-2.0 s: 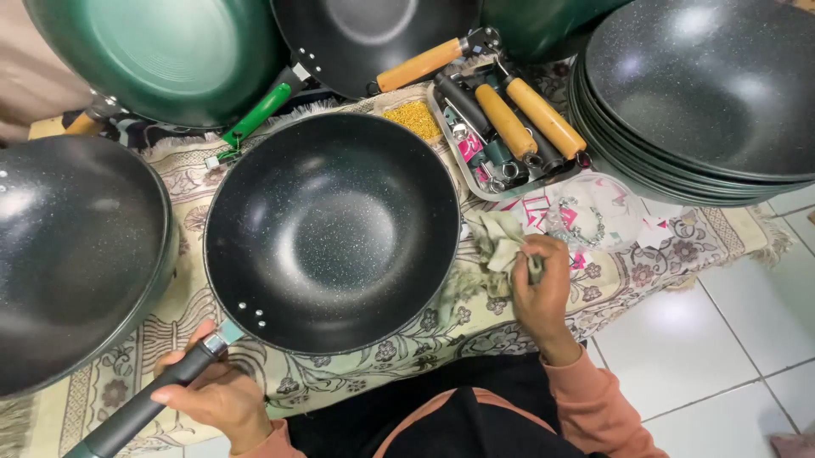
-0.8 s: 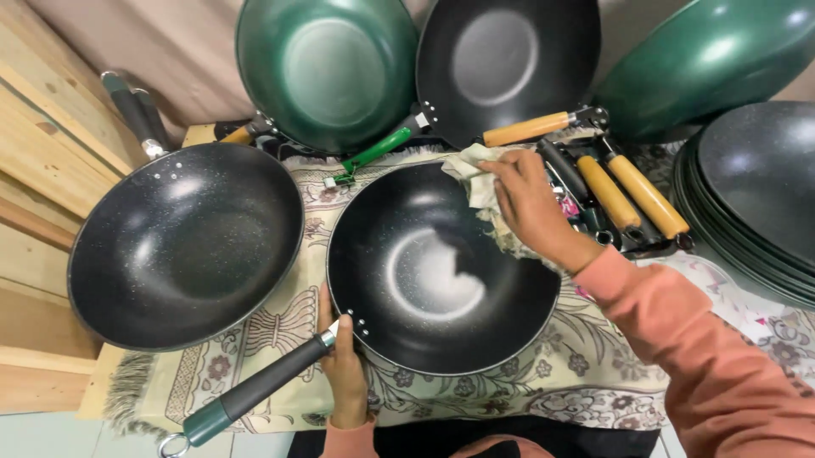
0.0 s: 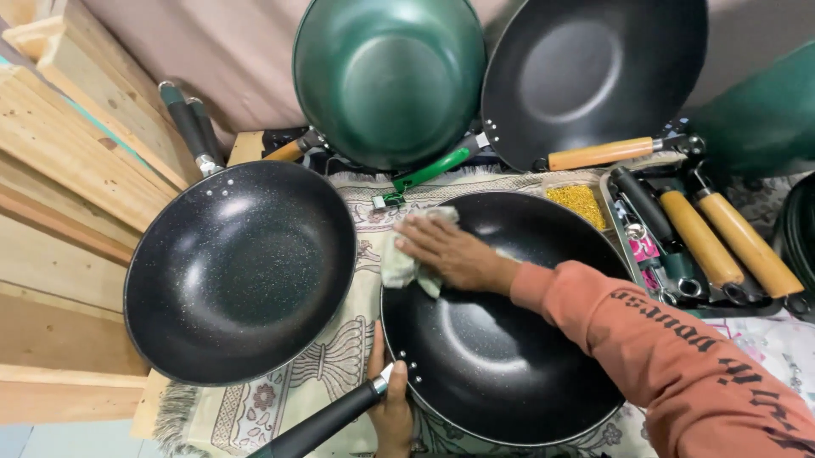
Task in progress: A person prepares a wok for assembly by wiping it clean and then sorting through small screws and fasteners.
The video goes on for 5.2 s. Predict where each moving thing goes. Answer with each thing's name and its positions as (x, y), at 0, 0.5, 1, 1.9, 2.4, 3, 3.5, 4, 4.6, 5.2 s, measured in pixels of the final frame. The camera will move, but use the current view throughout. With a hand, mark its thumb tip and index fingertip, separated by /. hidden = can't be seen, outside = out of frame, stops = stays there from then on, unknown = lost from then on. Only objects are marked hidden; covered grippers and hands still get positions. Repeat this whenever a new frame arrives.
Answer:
black speckled wok with black and green handle: (507, 321) (514, 320) (543, 346) (544, 330) (543, 334) (539, 339) (542, 336) (541, 337) (542, 340) (545, 348)
pale green wiping cloth: (410, 256) (555, 323) (466, 294) (497, 372) (457, 374) (616, 311) (518, 215) (417, 293) (539, 265) (465, 290)
left hand: (399, 361)/(376, 324) (397, 344)/(378, 318) (410, 333)/(401, 307) (410, 337)/(397, 307) (411, 339)/(389, 308) (407, 344)/(382, 311) (406, 339)/(387, 308) (405, 336)/(386, 307) (409, 343)/(384, 310) (411, 345)/(388, 313)
right hand: (433, 263)/(395, 241) (564, 351)/(552, 297) (461, 312)/(449, 263) (522, 401)/(475, 359) (469, 428)/(438, 364) (628, 349)/(609, 299) (551, 220)/(518, 192) (438, 276)/(407, 281) (566, 275)/(524, 248) (460, 322)/(447, 268)

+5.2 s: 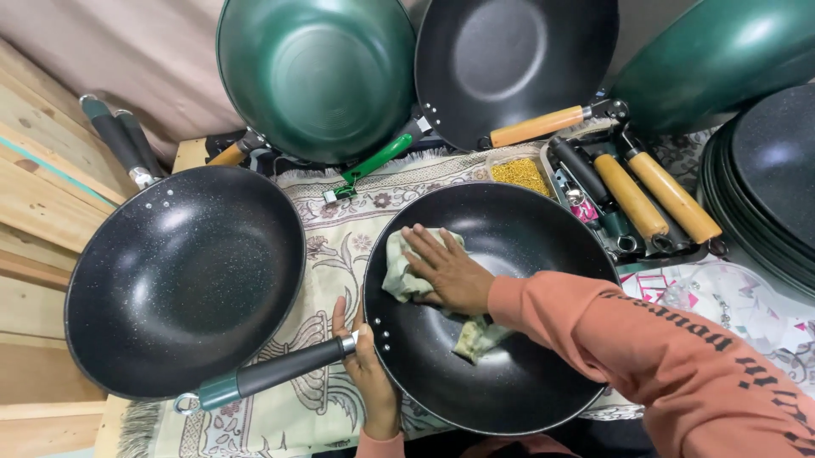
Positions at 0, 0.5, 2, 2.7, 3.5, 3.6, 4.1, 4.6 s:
black speckled wok with black and green handle: (492, 313) (481, 306) (443, 301) (423, 238) (412, 233) (412, 235) (418, 236) (418, 245)
pale green wiping cloth: (418, 270) (450, 377) (525, 261) (469, 326) outside outside (441, 453) outside
left hand: (363, 327)/(340, 299) (355, 332)/(327, 307) (362, 446)/(358, 437) (459, 376)/(447, 351) (474, 400)/(483, 389) (476, 403)/(481, 386) (454, 394)/(464, 376) (458, 390)/(479, 374)
right hand: (417, 300)/(397, 250) (475, 402)/(431, 364) (546, 263)/(546, 247) (499, 307)/(475, 281) (495, 438)/(460, 417) outside (469, 421)/(443, 413) outside/(477, 449)

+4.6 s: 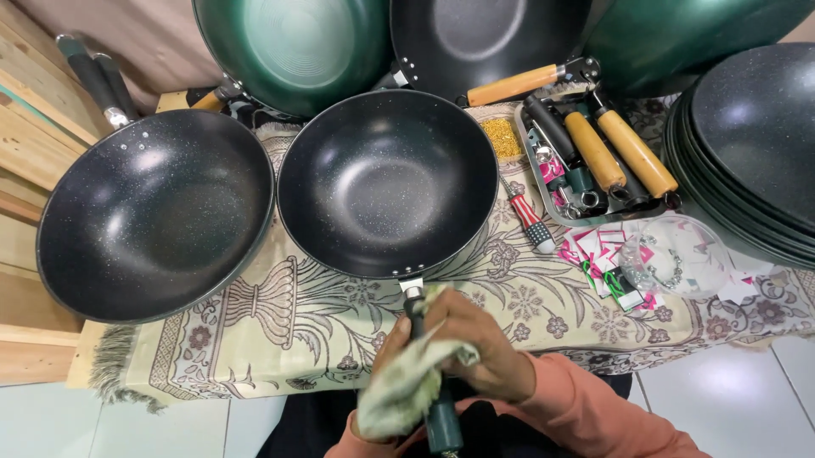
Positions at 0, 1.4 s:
black speckled wok with black and green handle: (387, 184) (414, 223)
pale green wiping cloth: (407, 384) (419, 318)
left hand: (419, 322)/(441, 310) (328, 303)/(337, 280)
right hand: (441, 359)/(421, 353) (435, 324)/(427, 318)

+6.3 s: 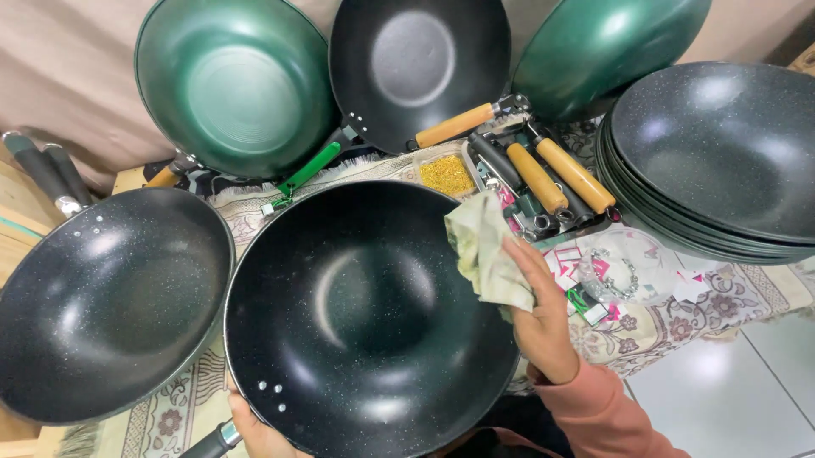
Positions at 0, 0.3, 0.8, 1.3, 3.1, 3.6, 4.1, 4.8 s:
black speckled wok with black and green handle: (372, 321) (387, 324) (407, 317) (435, 306) (370, 330) (345, 340) (355, 351) (386, 361)
pale green wiping cloth: (489, 252) (466, 219) (304, 223) (248, 369) (424, 410) (519, 311) (513, 307) (513, 307)
left hand: (233, 397)/(237, 364) (237, 387)/(264, 367) (254, 366)/(259, 340) (231, 403)/(263, 330) (227, 420)/(245, 415) (204, 429)/(217, 438) (179, 454)/(202, 451) (107, 361)/(181, 301)
right hand: (511, 285)/(510, 237) (494, 240)/(471, 202) (358, 243)/(301, 215) (301, 402)/(260, 367) (443, 437)/(461, 408) (549, 292)/(544, 286) (501, 279)/(474, 241) (472, 322)/(462, 302)

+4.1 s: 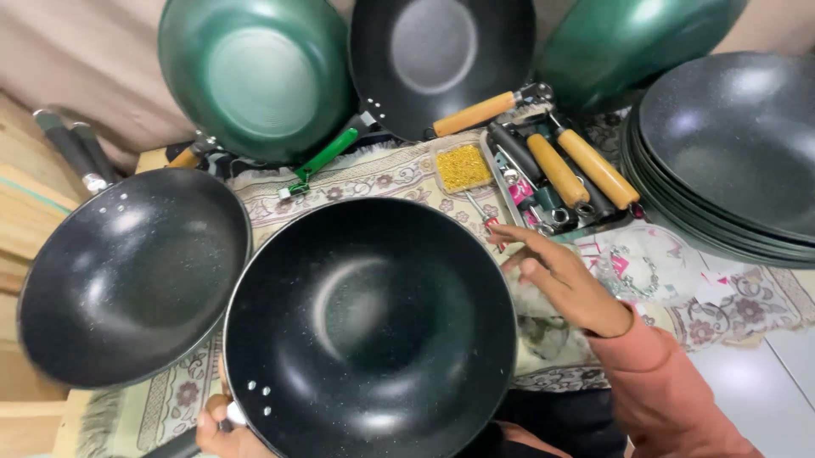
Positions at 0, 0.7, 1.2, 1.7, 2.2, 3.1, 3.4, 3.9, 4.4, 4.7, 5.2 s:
black speckled wok with black and green handle: (369, 333) (394, 349) (301, 279) (168, 257) (152, 268) (160, 282) (145, 285) stops
pale green wiping cloth: (545, 324) (545, 324) (545, 324) (545, 324) (545, 324) (545, 324) (545, 324) (545, 324) (555, 299) (550, 298) (550, 280)
clear round plastic tub of screws: (647, 265) (647, 265) (647, 265) (647, 265) (647, 265) (647, 265) (647, 265) (647, 265) (656, 280) (655, 276) (460, 248)
left hand: (205, 417)/(226, 415) (145, 323)/(210, 273) (197, 418)/(134, 371) (44, 382)/outside (24, 367)/outside (58, 373)/(1, 366) (88, 406)/(38, 405) (492, 313)/(486, 257) (518, 321)/(543, 295) (529, 329)/(531, 271) (370, 228)/(406, 218)
right hand: (520, 263)/(494, 227) (488, 306)/(479, 288) (395, 267)/(392, 243) (247, 263)/(263, 210) (235, 281)/(254, 232) (240, 308)/(259, 245) (345, 341)/(333, 293) (519, 320)/(526, 285) (614, 292)/(632, 274) (629, 290)/(628, 288) (466, 275)/(461, 277)

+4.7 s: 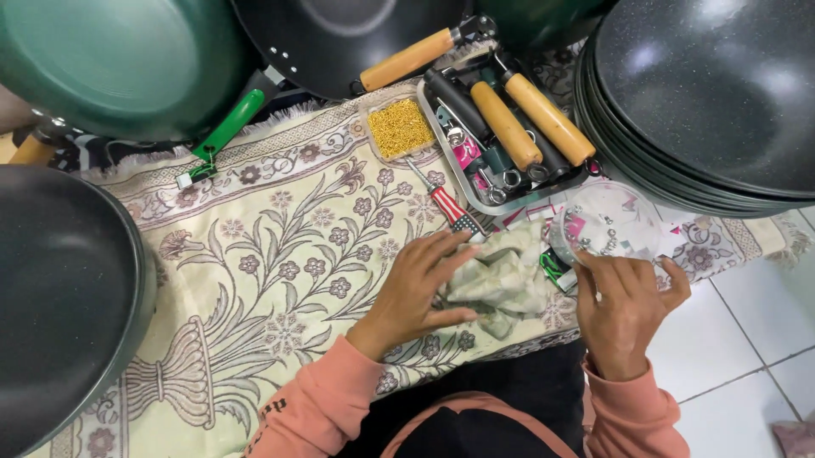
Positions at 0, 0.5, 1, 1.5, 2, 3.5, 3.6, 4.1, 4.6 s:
pale green wiping cloth: (499, 277) (491, 254) stops
clear round plastic tub of screws: (605, 229) (397, 224) (362, 235) (362, 244) (365, 245) (321, 215) (321, 215) (318, 216) (306, 213)
left hand: (478, 316)/(477, 249) (281, 220)/(332, 197) (320, 231)/(328, 200) (324, 232)/(332, 200) (324, 234)/(334, 204) (266, 217)/(276, 196) (265, 217)/(275, 196) (262, 217)/(274, 196) (241, 216)/(265, 196)
right hand: (581, 256)/(579, 255) (403, 266)/(397, 270) (369, 256)/(366, 248) (362, 264)/(352, 254) (367, 274)/(347, 258) (373, 233)/(362, 227) (373, 233)/(363, 227) (380, 223)/(363, 218) (381, 219)/(364, 219)

